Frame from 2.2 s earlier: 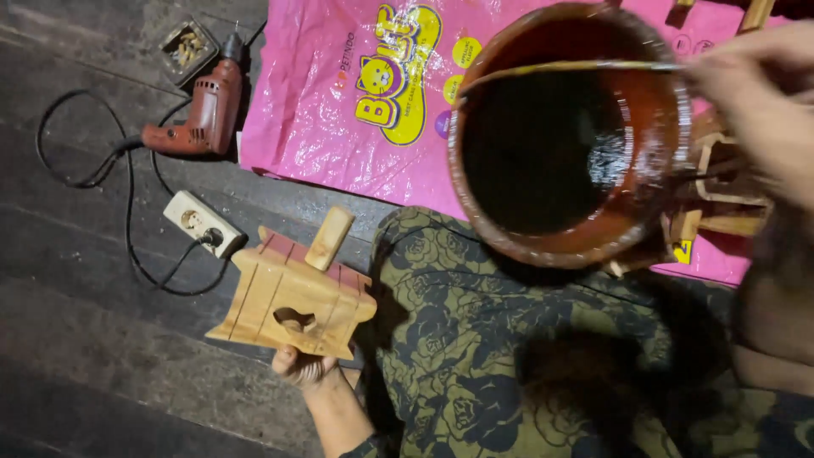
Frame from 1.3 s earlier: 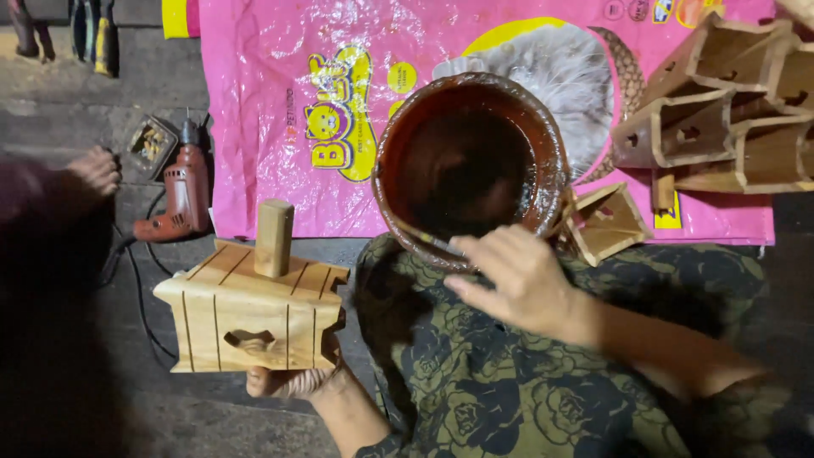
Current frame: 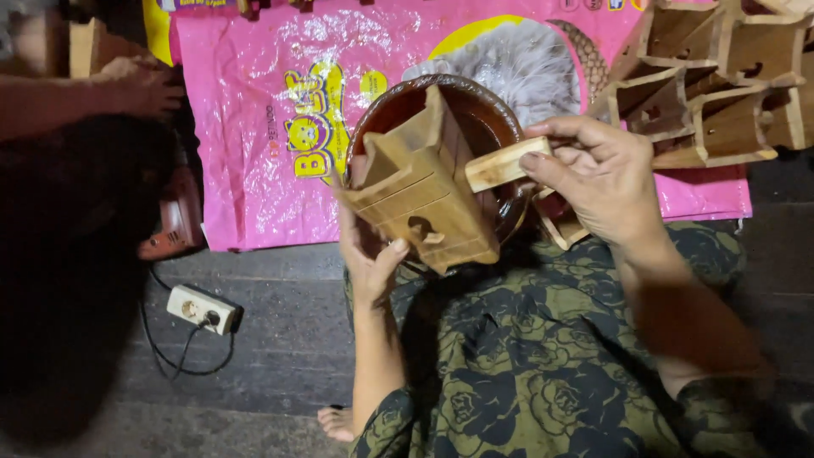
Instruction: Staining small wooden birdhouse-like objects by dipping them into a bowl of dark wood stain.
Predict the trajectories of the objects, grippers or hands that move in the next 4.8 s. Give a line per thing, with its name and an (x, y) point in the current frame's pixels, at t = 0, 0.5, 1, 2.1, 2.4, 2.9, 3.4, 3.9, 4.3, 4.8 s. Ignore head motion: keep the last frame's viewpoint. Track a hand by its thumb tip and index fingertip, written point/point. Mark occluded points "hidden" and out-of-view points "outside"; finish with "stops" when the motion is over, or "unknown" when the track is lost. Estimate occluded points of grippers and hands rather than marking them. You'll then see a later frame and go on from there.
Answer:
wooden birdhouse-like box with peg: (422, 188) (431, 156) (429, 160) (429, 160) (437, 162) (448, 158) (432, 161) (456, 148) (445, 137) (418, 133)
left hand: (408, 245)/(350, 171) (383, 238)/(324, 215) (402, 228)/(341, 217) (405, 222)/(346, 214) (406, 222)/(347, 214) (408, 220)/(350, 210) (379, 243)/(329, 211) (398, 178)/(371, 172) (404, 156)/(381, 160) (405, 160)/(357, 165)
right hand: (528, 161)/(533, 127) (477, 162)/(484, 139) (466, 177)/(475, 156) (450, 160)/(445, 141) (436, 158)/(435, 156) (424, 163)/(420, 158) (434, 153)/(435, 145) (497, 179)/(508, 166) (505, 186)/(516, 174) (518, 180)/(518, 143)

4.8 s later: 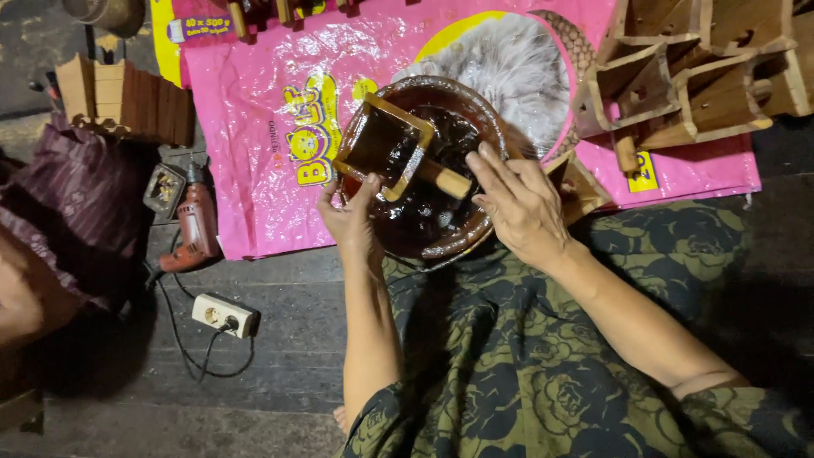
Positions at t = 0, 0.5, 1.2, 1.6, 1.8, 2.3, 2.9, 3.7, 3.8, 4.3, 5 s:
wooden birdhouse-like box with peg: (387, 150) (421, 172) (413, 174) (410, 170) (412, 166) (421, 165) (411, 168) (417, 185) (411, 160) (395, 167) (397, 173)
left hand: (373, 178)/(333, 184) (411, 192)/(368, 186) (394, 199)/(349, 195) (394, 203)/(351, 200) (397, 207)/(356, 199) (407, 212)/(362, 204) (409, 227)/(343, 206) (404, 218)/(350, 197) (412, 219)/(349, 196) (411, 194)/(359, 154) (411, 195)/(354, 130)
right hand: (476, 190)/(471, 156) (498, 182)/(516, 140) (451, 171)/(468, 124) (438, 160)/(444, 119) (448, 158)/(450, 118) (446, 169)/(461, 151) (447, 186)/(484, 141) (437, 168)/(461, 137) (451, 171)/(488, 134) (447, 170)/(472, 112) (418, 147)/(372, 130)

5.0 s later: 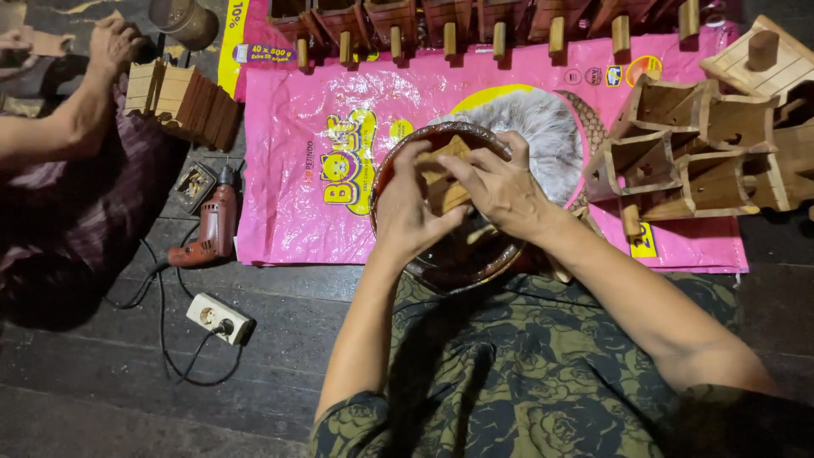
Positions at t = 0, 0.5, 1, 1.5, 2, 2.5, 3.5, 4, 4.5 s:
wooden birdhouse-like box with peg: (453, 188) (463, 193) (465, 192) (475, 167) (473, 201) (480, 188) (470, 205) (400, 128) (323, 74)
left hand: (464, 208)/(427, 143) (461, 247)/(395, 230) (455, 229)/(419, 218) (434, 221)/(391, 193) (448, 216)/(415, 208) (455, 235)/(416, 223) (438, 227)/(415, 216) (298, 220)/(300, 212) (307, 238)/(309, 239)
right hand: (471, 172)/(440, 148) (494, 195)/(514, 147) (495, 192)/(524, 158) (529, 182)/(564, 129) (512, 190)/(536, 169) (531, 207)/(562, 188) (518, 206)/(537, 185) (437, 107)/(458, 69) (347, 63)/(361, 65)

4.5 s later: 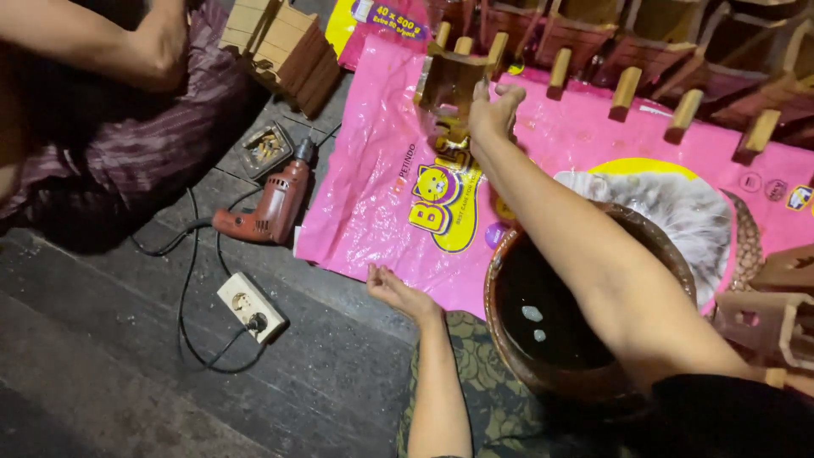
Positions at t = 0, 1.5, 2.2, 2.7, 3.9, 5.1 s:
wooden birdhouse-like box with peg: (453, 87) (446, 90) (447, 92) (450, 94) (435, 111) (435, 111)
wooden birdhouse-like box with peg: (732, 425) (732, 425) (732, 425) (732, 425) (732, 425) (537, 412)
left hand: (382, 273)/(377, 267) (392, 257)/(389, 249) (397, 259)/(394, 250) (400, 254)/(400, 246) (427, 308)/(418, 301) outside/(584, 394)
right hand: (486, 84)/(499, 91) (470, 87)/(488, 97) (474, 88)/(490, 98) (471, 88)/(489, 94) (754, 405)/(771, 405) (678, 455)/(695, 371)

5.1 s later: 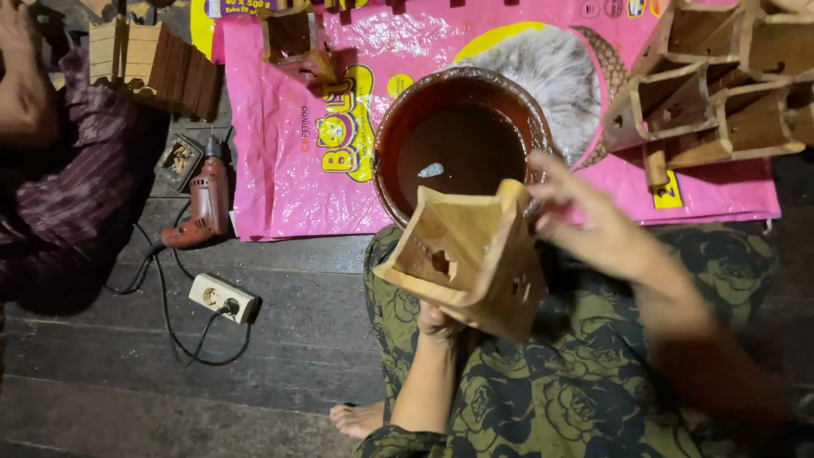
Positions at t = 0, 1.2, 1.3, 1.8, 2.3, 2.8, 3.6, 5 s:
wooden birdhouse-like box with peg: (464, 261) (459, 159) (464, 159) (466, 164) (467, 164) (460, 165) (483, 152) (431, 145)
left hand: (511, 291)/(446, 208) (357, 257)/(338, 240) (359, 256)/(338, 238) (359, 248)/(339, 232) (361, 242)/(343, 228) (357, 246)/(338, 227) (358, 245)/(341, 227) (429, 161)/(389, 168)
right hand: (543, 227)/(532, 156) (477, 177)/(491, 154) (479, 177)/(495, 154) (484, 186)/(501, 165) (486, 183)/(492, 159) (460, 154)/(459, 154) (432, 161)/(440, 164) (519, 194)/(551, 183)

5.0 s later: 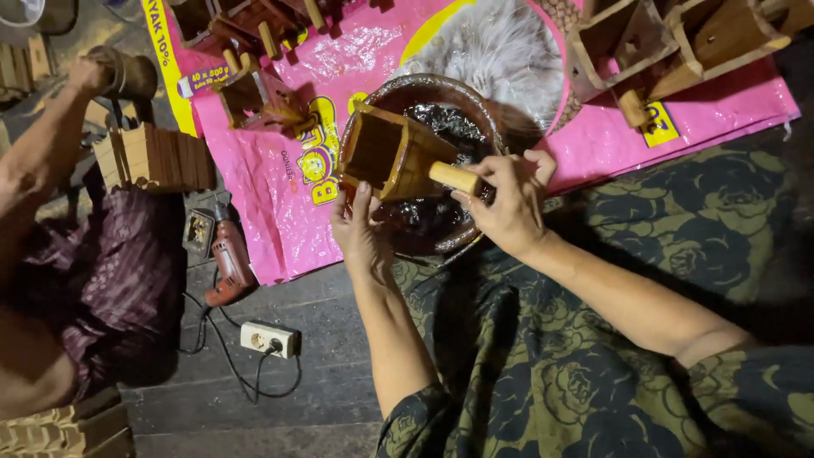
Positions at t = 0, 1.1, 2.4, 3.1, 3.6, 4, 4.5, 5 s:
wooden birdhouse-like box with peg: (392, 155) (421, 172) (350, 156) (400, 167) (409, 188) (407, 178) (398, 168) (398, 158)
left hand: (363, 184)/(343, 196) (410, 189)/(370, 197) (341, 226)/(267, 249) (401, 235)/(339, 227) (395, 220)/(351, 217) (402, 230)/(360, 224) (390, 210)/(353, 208) (400, 214)/(354, 211)
right hand: (455, 191)/(476, 174) (466, 177)/(463, 152) (393, 134)/(406, 65) (446, 177)/(459, 150) (425, 166)/(443, 144) (434, 178)/(445, 161) (423, 157)/(444, 131) (433, 163)/(461, 133)

